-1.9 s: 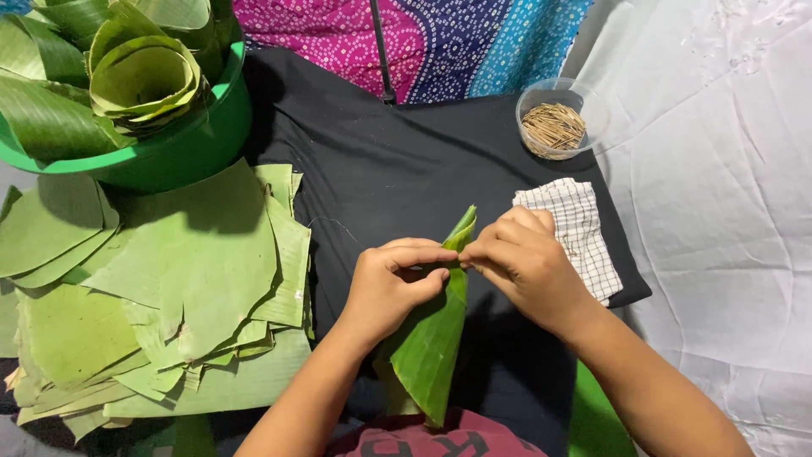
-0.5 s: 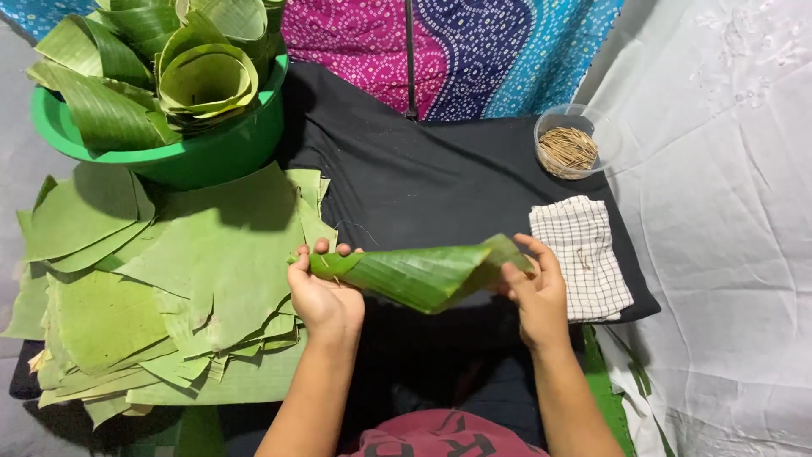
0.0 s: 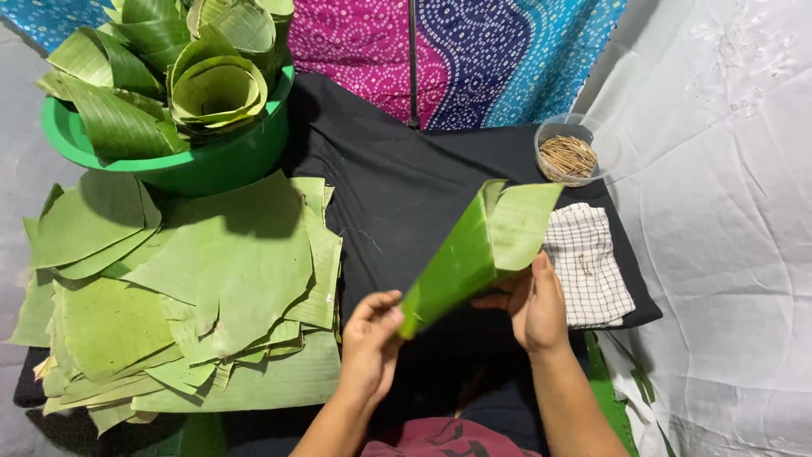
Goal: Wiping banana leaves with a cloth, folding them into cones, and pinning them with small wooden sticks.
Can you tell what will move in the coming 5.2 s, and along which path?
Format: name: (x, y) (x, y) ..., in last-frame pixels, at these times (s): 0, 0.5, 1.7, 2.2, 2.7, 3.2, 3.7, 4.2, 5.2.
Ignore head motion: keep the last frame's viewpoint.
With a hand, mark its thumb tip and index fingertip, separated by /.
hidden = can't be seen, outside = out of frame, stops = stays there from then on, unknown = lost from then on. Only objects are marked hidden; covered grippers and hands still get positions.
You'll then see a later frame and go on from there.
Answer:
banana leaf cone: (472, 251) (434, 263) outside outside outside stops
bunch of rounded banana leaf pieces: (94, 223) (94, 223) (94, 223) (94, 223) (94, 223) (94, 223) (90, 186) (133, 228) (224, 212)
bunch of yellow-green banana leaf sheets: (112, 328) (112, 328) (112, 328) (112, 328) (112, 328) (112, 328) (112, 328) (112, 328) (105, 293)
left hand: (397, 319)/(390, 301) (424, 355)/(396, 291) outside outside (135, 166)/(126, 134) (105, 304)/(62, 299) (96, 229)/(104, 231) (172, 260)/(171, 258) (75, 340)/(66, 349)
right hand: (542, 254)/(506, 240) (477, 279)/(469, 247) outside outside (326, 14)/outside (267, 339)/(221, 283) (275, 335)/(238, 287) (288, 289)/(264, 292) (150, 341)/(114, 306)

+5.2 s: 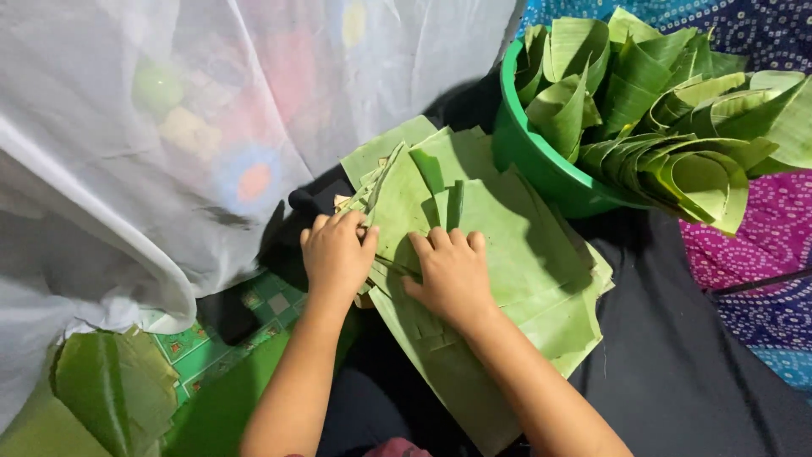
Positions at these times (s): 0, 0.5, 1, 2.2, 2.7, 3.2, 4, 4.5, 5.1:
banana leaf with dark spots: hidden hidden hidden (290, 280) (553, 366) outside outside outside outside
bunch of yellow-green banana leaf sheets: (401, 209) (441, 233) (461, 230) (419, 227) stops
left hand: (378, 230)/(364, 226) (396, 240)/(383, 253) (381, 214)/(376, 233) (201, 240)/(212, 205) (510, 260)/(502, 250) (620, 447)/(606, 384) outside outside outside/(611, 448)
right hand: (407, 278)/(417, 235) (483, 226)/(495, 220) (491, 214)/(501, 219) (470, 316)/(458, 260) outside outside outside outside/(651, 455) outside

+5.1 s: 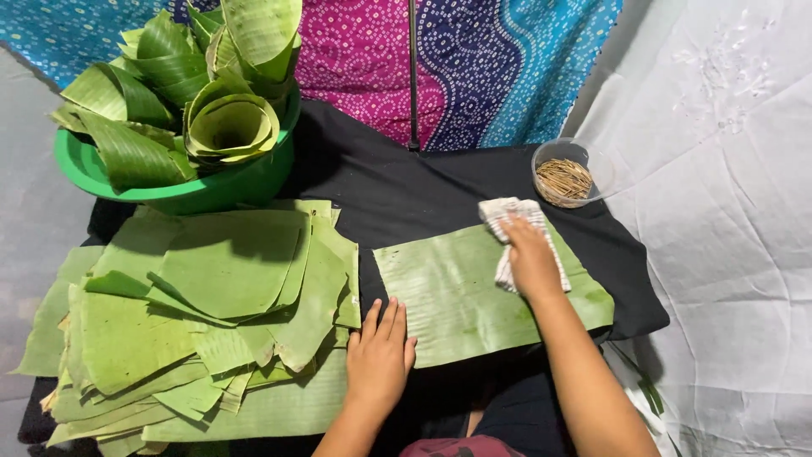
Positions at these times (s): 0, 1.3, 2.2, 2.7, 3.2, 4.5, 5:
banana leaf with dark spots: (476, 292) (477, 278) (472, 285) (488, 283) (541, 304) (518, 272) (476, 295)
white checkered cloth: (514, 235) (575, 263) (546, 247) (621, 256) (775, 314) (470, 298) (556, 274)
left hand: (412, 338)/(399, 304) (408, 334)/(392, 296) (407, 340)/(390, 301) (444, 353)/(451, 340) (393, 284)/(384, 247) (419, 322)/(401, 309) (420, 315)/(397, 280)
right hand: (517, 251)/(502, 223) (580, 285)/(565, 251) (538, 261)/(522, 234) (637, 272)/(657, 248) (797, 319)/outside (477, 308)/(459, 293) (545, 289)/(533, 253)

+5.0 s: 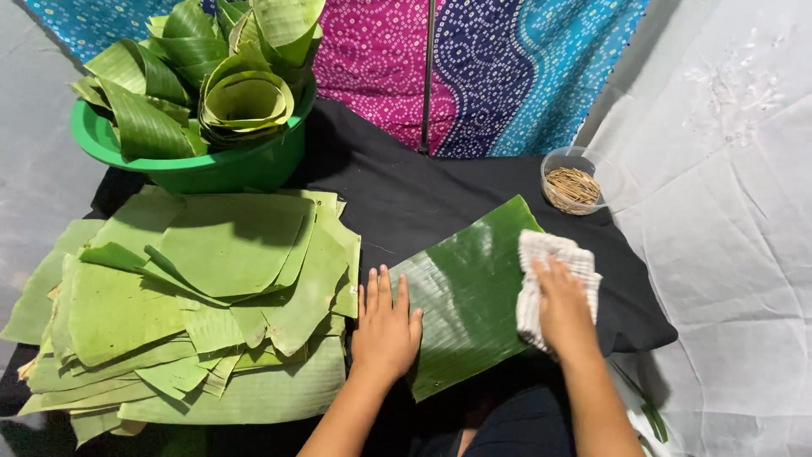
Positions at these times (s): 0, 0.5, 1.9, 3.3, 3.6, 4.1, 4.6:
banana leaf with dark spots: (476, 298) (480, 295) (464, 269) (464, 336) (485, 355) (478, 378) (455, 379)
white checkered cloth: (556, 282) (562, 283) (561, 302) stops
left hand: (419, 313)/(398, 278) (408, 385)/(451, 314) (446, 387)/(409, 299) (396, 402)/(419, 334) (404, 396)/(429, 372) (415, 424)/(424, 427) (411, 414)/(420, 369)
right hand: (544, 299)/(534, 262) (568, 293)/(555, 262) (467, 313)/(455, 294) (472, 384)/(464, 376) (462, 366)/(461, 354) (473, 314)/(487, 303) (484, 398)/(490, 391)

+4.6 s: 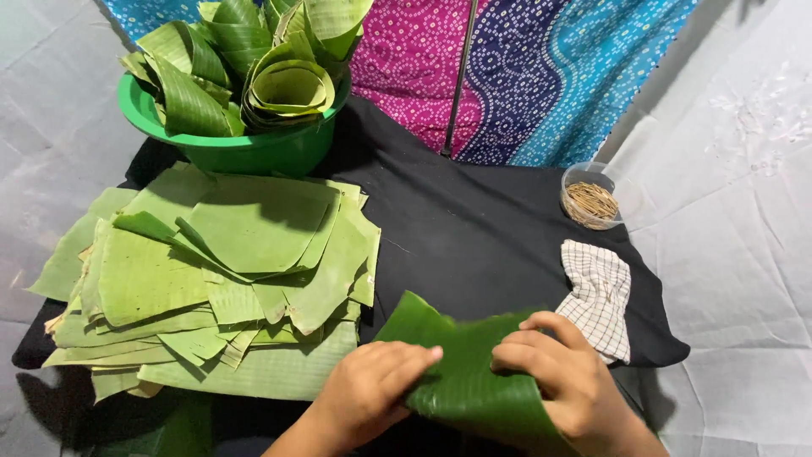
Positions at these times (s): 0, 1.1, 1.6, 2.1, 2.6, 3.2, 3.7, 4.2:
banana leaf with dark spots: (472, 368) (460, 386) (473, 408) (458, 334) (474, 344) (464, 334) (414, 289) (419, 283)
left hand: (424, 400)/(438, 356) (389, 357)/(389, 341) (389, 441)/(439, 375) (407, 400)/(412, 344) (446, 429)/(439, 367) (437, 456)/(444, 361) (401, 364)/(424, 353) (415, 355)/(391, 307)
right hand: (500, 388)/(507, 381) (506, 366)/(478, 331) (496, 373)/(463, 356) (551, 320)/(534, 300) (467, 415)/(460, 401) (516, 438)/(476, 393) (477, 329)/(508, 250) (449, 349)/(446, 314)

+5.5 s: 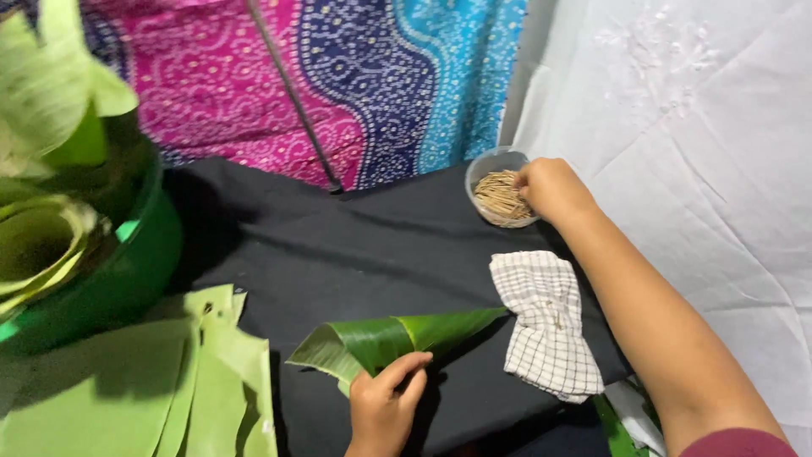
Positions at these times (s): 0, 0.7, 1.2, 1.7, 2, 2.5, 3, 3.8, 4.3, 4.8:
banana leaf with dark spots: (393, 340) (407, 336) (385, 333) (363, 378) (355, 390) (362, 395) (358, 399) (348, 410) (375, 404) (345, 383)
small wooden stick: hidden hidden hidden (422, 382) (416, 392) (419, 413) (415, 414) (411, 416) (408, 417) hidden
left hand: (419, 371)/(424, 356) (432, 372)/(439, 357) (413, 361)/(413, 346) (396, 406)/(397, 388) (398, 413)/(399, 398) (395, 423)/(400, 410) (396, 437)/(398, 415) (379, 453)/(383, 426) (338, 452)/(311, 415) outside/(334, 434)
right hand: (529, 191)/(516, 187) (516, 187)/(519, 188) (481, 315)/(480, 316) (441, 388)/(437, 380) (439, 400)/(427, 389) (422, 399)/(418, 405) (419, 405)/(415, 410) (415, 420)/(415, 414) (435, 435)/(444, 385) outside/(404, 422)

